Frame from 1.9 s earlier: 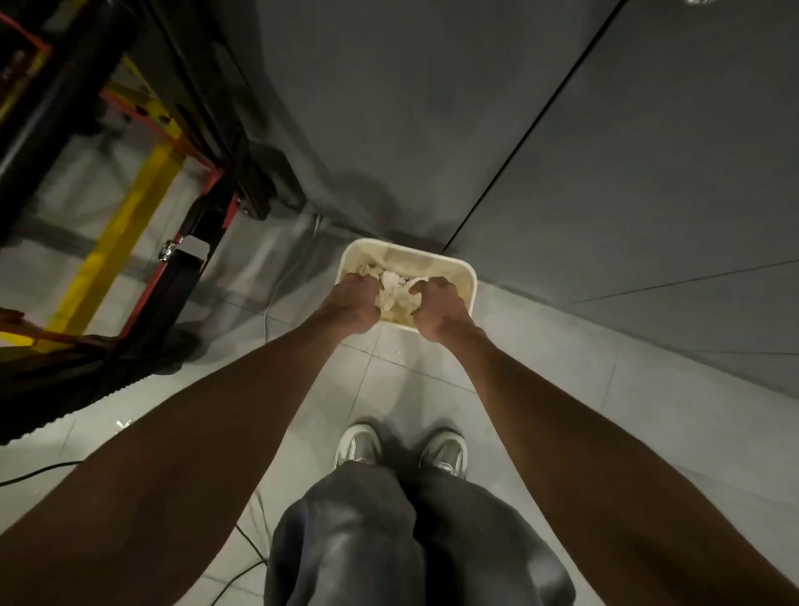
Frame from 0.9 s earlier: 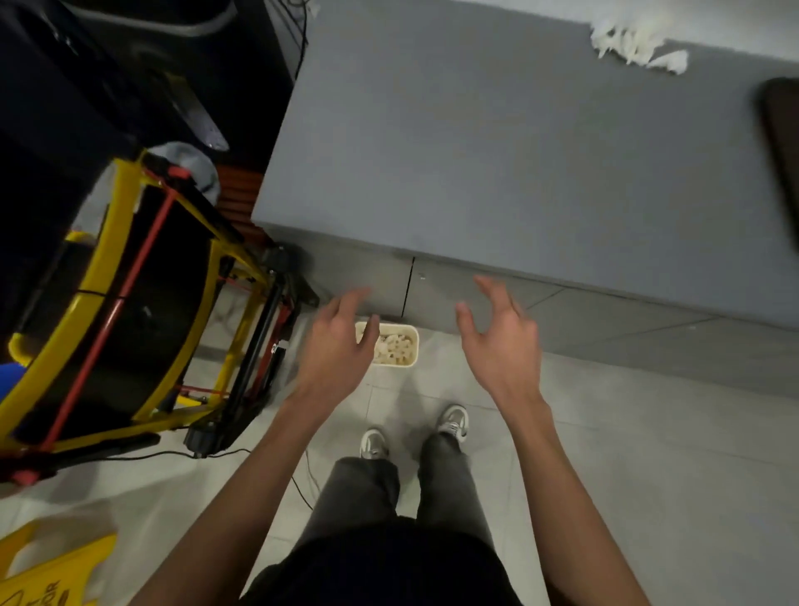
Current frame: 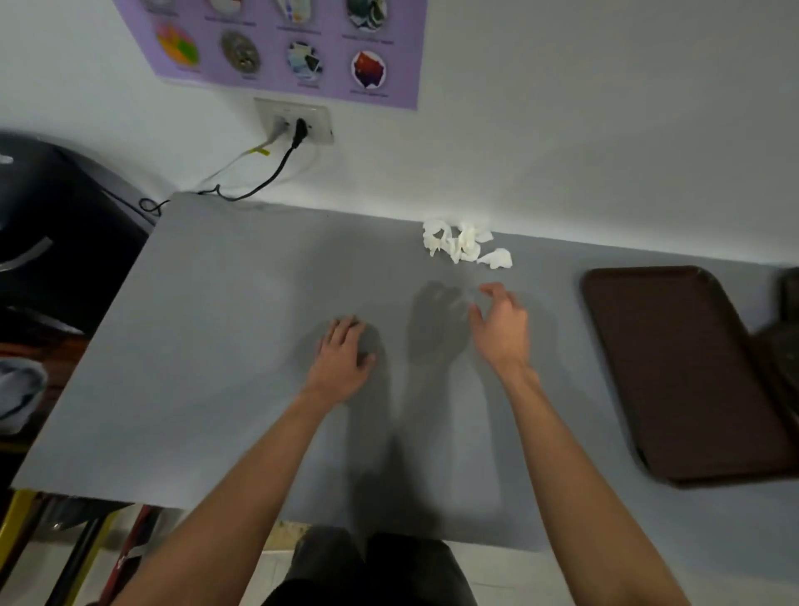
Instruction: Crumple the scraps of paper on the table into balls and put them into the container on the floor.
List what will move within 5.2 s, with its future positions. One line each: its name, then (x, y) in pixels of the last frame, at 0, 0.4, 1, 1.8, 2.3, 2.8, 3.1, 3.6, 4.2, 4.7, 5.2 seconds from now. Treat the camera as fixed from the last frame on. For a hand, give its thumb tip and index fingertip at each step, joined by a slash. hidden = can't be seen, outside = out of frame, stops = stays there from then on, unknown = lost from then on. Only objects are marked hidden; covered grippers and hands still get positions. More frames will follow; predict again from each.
small white paper scrap: (496, 259) (488, 270) (415, 328) (381, 347) (384, 363) (317, 406) (221, 480) outside (196, 581) hidden hidden
long twisted white paper scrap: (462, 245) (462, 245) (462, 245) (443, 309) (429, 362) (379, 375) (315, 471) outside (252, 562) (265, 527) hidden
left hand: (374, 354)/(361, 329) (382, 352)/(366, 314) (410, 332)/(418, 321) (378, 346)/(384, 340) (383, 362)/(389, 354) (314, 405)/(320, 395) (211, 482)/(222, 470) outside (202, 579)/(199, 580) (257, 545)/(262, 528) outside/(162, 574)
right hand: (474, 310)/(482, 295) (500, 288)/(497, 288) (417, 340)/(418, 331) (449, 340)/(448, 335) (455, 377)/(447, 363) (410, 370)/(400, 364) (339, 468)/(307, 461) outside (253, 560)/(254, 556) (273, 530)/(281, 506) (211, 596)/(218, 568)

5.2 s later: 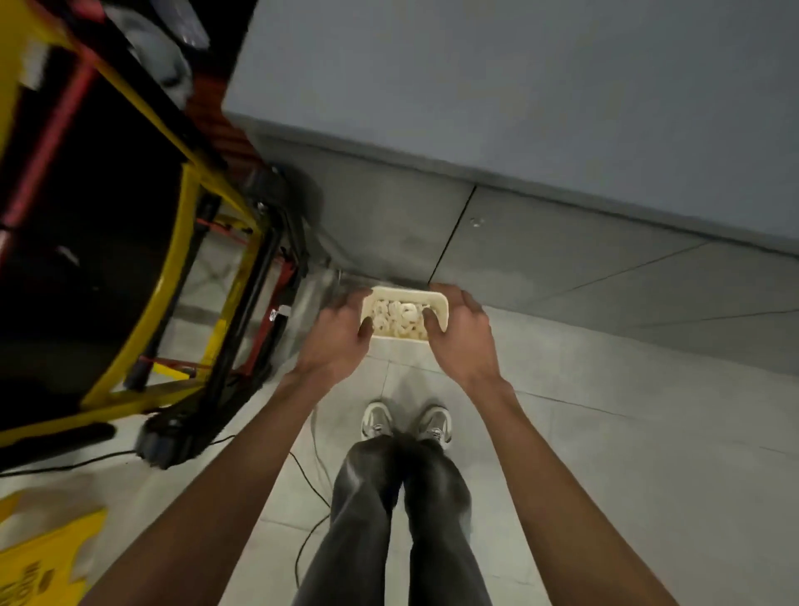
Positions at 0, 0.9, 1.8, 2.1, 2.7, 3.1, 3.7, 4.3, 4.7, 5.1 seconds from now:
small crumpled white paper scrap: outside outside outside outside (632, 3) (463, 163) (391, 332) hidden hidden hidden
flat white paper scrap: outside outside outside outside outside (614, 204) (464, 342) hidden hidden hidden
left hand: (368, 320)/(370, 290) outside outside outside outside (481, 178)/(477, 148) (399, 337)/(383, 326) (421, 329)/(414, 329) (412, 331)/(412, 323) (412, 326)/(414, 308)
right hand: (430, 314)/(434, 290) outside outside outside outside (643, 205)/(664, 182) (465, 348)/(473, 345) (440, 327)/(433, 320) (439, 330)/(432, 315) (482, 337)/(484, 314)

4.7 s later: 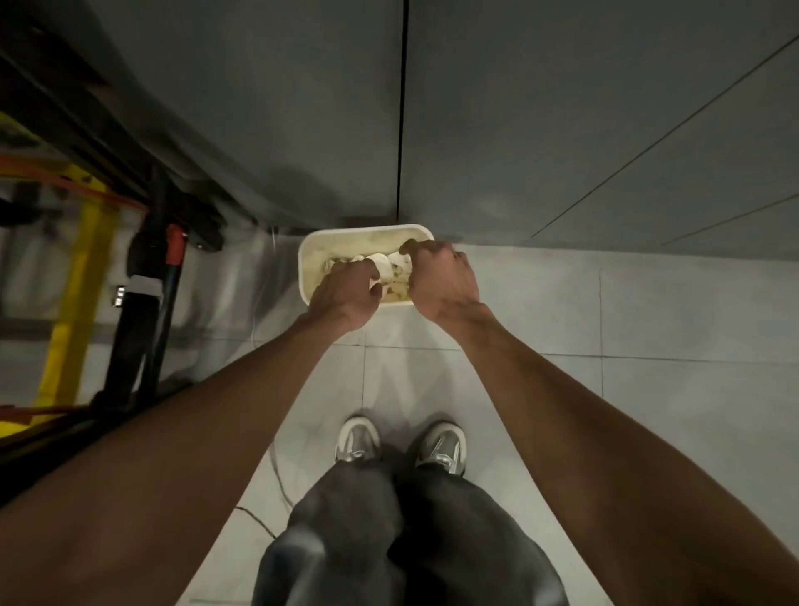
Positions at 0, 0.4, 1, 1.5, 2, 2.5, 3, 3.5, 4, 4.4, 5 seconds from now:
left hand: (381, 285)/(380, 274) (302, 162)/(309, 111) unknown
right hand: (425, 273)/(409, 251) (597, 116)/(583, 27) unknown

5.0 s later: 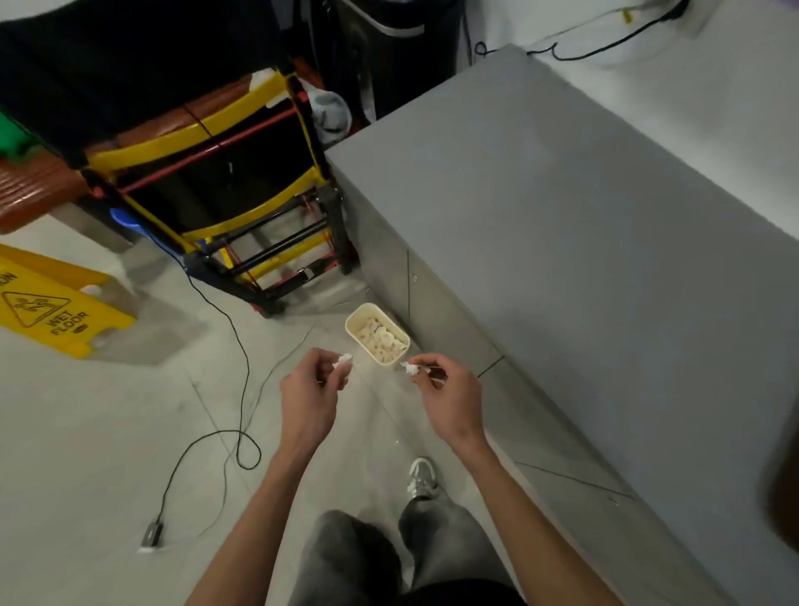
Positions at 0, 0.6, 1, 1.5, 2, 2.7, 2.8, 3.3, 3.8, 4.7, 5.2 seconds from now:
crumpled white paper scrap: (342, 362) (345, 314) hidden hidden hidden hidden hidden hidden hidden hidden hidden
crumpled white paper scrap: (413, 369) (381, 337) (383, 342) hidden hidden hidden hidden hidden hidden hidden hidden
left hand: (347, 360)/(343, 364) (345, 315)/(348, 312) (360, 323)/(363, 325) (359, 317)/(363, 308) (375, 338)/(384, 318) outside outside outside outside outside outside
right hand: (414, 371)/(411, 363) (375, 335)/(373, 330) (380, 341)/(380, 338) (378, 336)/(384, 327) (411, 384)/(425, 367) outside outside unknown

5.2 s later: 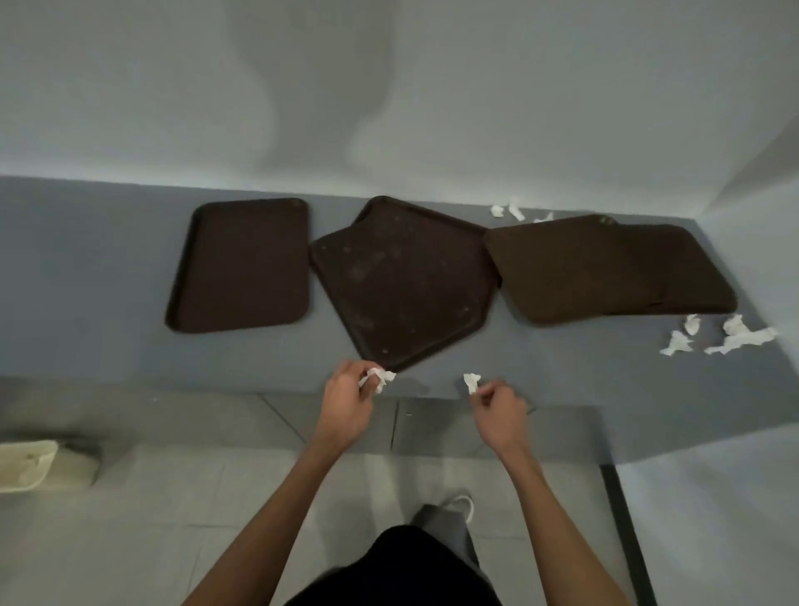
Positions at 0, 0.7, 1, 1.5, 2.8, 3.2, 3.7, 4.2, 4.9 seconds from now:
wide white paper scrap: (380, 377) outside outside outside hidden hidden hidden hidden hidden
curled white paper scrap: (472, 382) outside outside outside hidden hidden hidden hidden hidden
left hand: (375, 378)/(385, 377) outside outside outside outside outside outside (185, 380)/(202, 362) (522, 334)/(532, 325)
right hand: (475, 397)/(479, 401) (19, 467)/outside outside outside outside outside outside (283, 440)/(316, 427) (596, 395)/(607, 391)

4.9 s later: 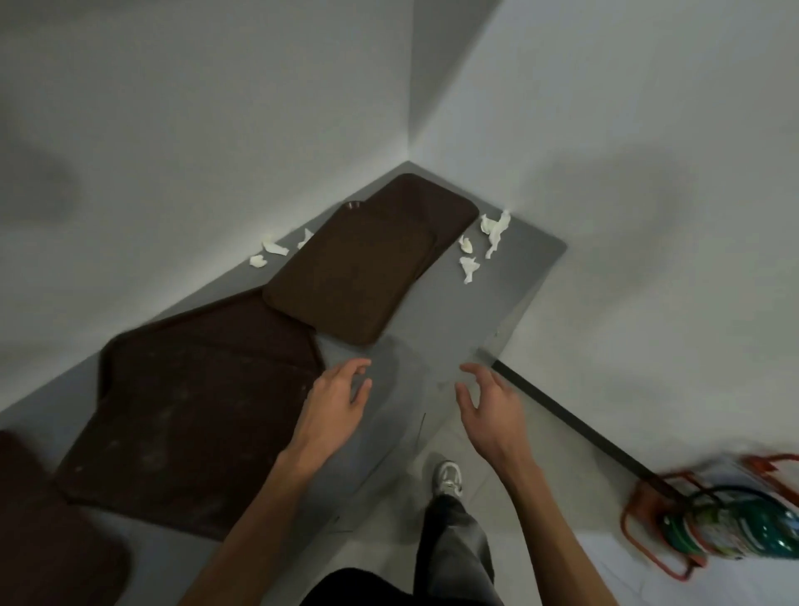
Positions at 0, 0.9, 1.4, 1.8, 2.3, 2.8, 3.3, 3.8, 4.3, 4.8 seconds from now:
ragged white paper scrap: (468, 267) (457, 284) (388, 332) outside hidden hidden hidden hidden hidden hidden
tiny white paper scrap: (466, 245) (464, 237) (440, 312) (261, 543) outside hidden outside outside hidden hidden
left hand: (366, 382)/(368, 364) (459, 295)/(460, 295) (386, 337)/(392, 335) outside unknown
right hand: (459, 383)/(462, 369) (475, 243)/(465, 240) (444, 321)/(435, 319) (256, 558)/(248, 556) outside unknown

